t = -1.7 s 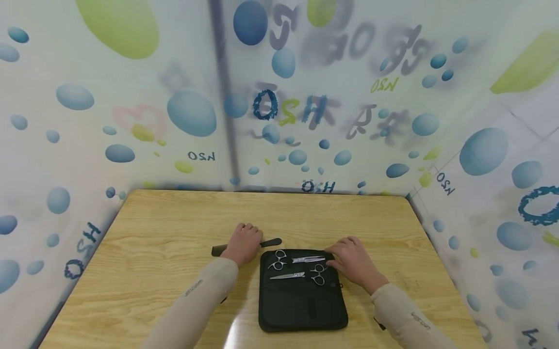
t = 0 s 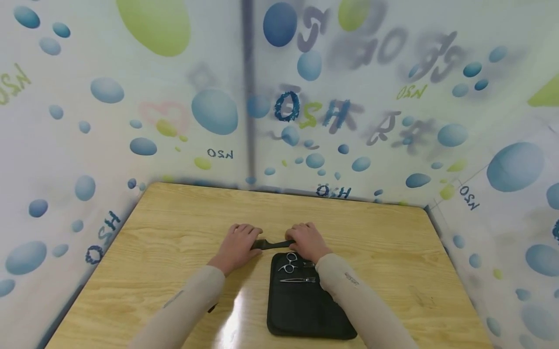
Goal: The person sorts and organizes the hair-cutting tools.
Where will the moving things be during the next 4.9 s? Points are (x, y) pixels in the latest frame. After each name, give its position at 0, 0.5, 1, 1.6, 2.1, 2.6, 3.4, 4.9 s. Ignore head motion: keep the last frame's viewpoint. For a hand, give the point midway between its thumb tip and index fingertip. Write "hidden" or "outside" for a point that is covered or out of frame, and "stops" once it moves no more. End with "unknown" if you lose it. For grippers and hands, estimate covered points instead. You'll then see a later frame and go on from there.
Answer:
black hair comb: (268, 245) (269, 241) (275, 235) (286, 244) (291, 249) (294, 256) (290, 268) (285, 302)
left hand: (258, 242) (252, 242) (253, 239) (270, 243) (280, 248) (289, 254) (282, 267) (284, 298)
right hand: (283, 244) (284, 245) (293, 240) (308, 247) (313, 252) (313, 257) (326, 255) (338, 304)

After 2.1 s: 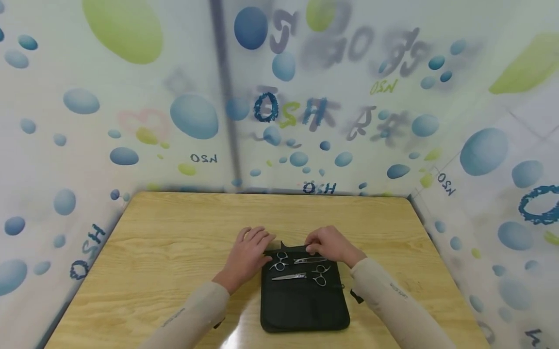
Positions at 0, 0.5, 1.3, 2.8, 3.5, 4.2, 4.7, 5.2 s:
black hair comb: (279, 247) (282, 254) (279, 265) (276, 299) (277, 300) (277, 289) stops
black zippered scissors case: (304, 290) (304, 290) (304, 290) (303, 291) (303, 290) (297, 277) (296, 272) (295, 271)
left hand: (268, 247) (277, 252) (271, 265) (275, 296) (276, 297) (275, 283) stops
right hand: (301, 248) (301, 253) (314, 250) (328, 297) (327, 301) (321, 288) unknown

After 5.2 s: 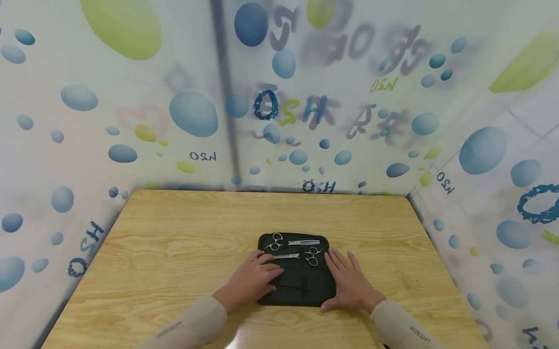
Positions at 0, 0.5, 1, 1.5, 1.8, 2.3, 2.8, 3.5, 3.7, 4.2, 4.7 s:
black hair comb: (277, 284) (277, 282) (277, 281) (285, 280) (290, 281) (295, 280) (296, 280) (299, 283) (298, 283) (292, 279) (292, 279)
left hand: (275, 280) (248, 277) (245, 279) (248, 279) (254, 281) (254, 278) (257, 278) (260, 282) (260, 281) (255, 271) (254, 245)

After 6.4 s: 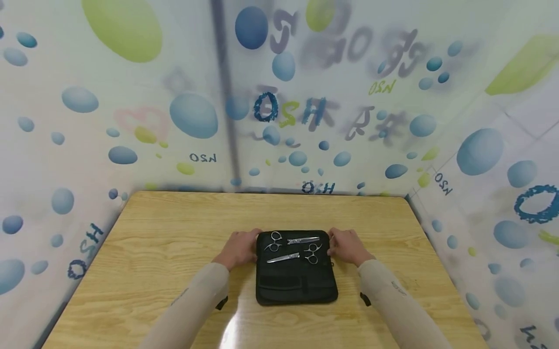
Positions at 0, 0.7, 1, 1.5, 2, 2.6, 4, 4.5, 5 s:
black zippered scissors case: (296, 268) (290, 253) (289, 254) (290, 261) stops
left hand: (255, 245) (250, 233) (249, 238) (249, 251) (253, 256) (276, 264) (271, 259) stops
right hand: (324, 245) (322, 232) (321, 233) (321, 246) (321, 254) (321, 246) (322, 248) (323, 249) (328, 254)

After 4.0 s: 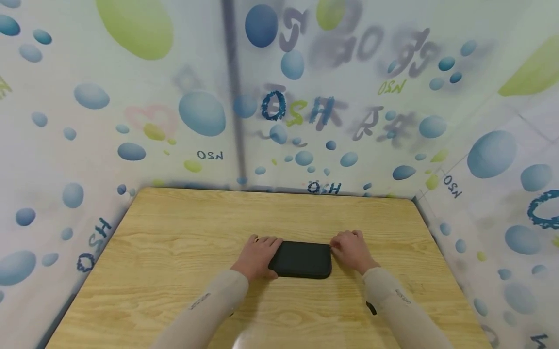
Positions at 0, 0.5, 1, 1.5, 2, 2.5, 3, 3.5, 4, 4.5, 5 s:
right hand: (327, 248) (328, 250) (333, 255) (334, 260) (334, 269) (331, 275) (330, 280) (322, 286) (315, 286) (306, 286) (297, 286)

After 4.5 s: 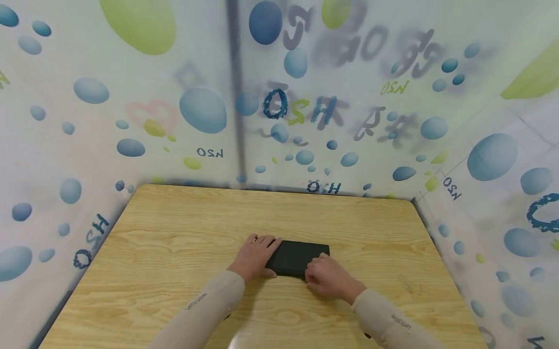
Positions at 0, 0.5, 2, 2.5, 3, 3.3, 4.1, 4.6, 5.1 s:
left hand: (275, 258) (275, 258) (276, 259) (277, 279) (279, 283) (273, 282) (266, 281) (256, 280) (251, 278)
right hand: (305, 286) (296, 285) (300, 266) (307, 258) stops

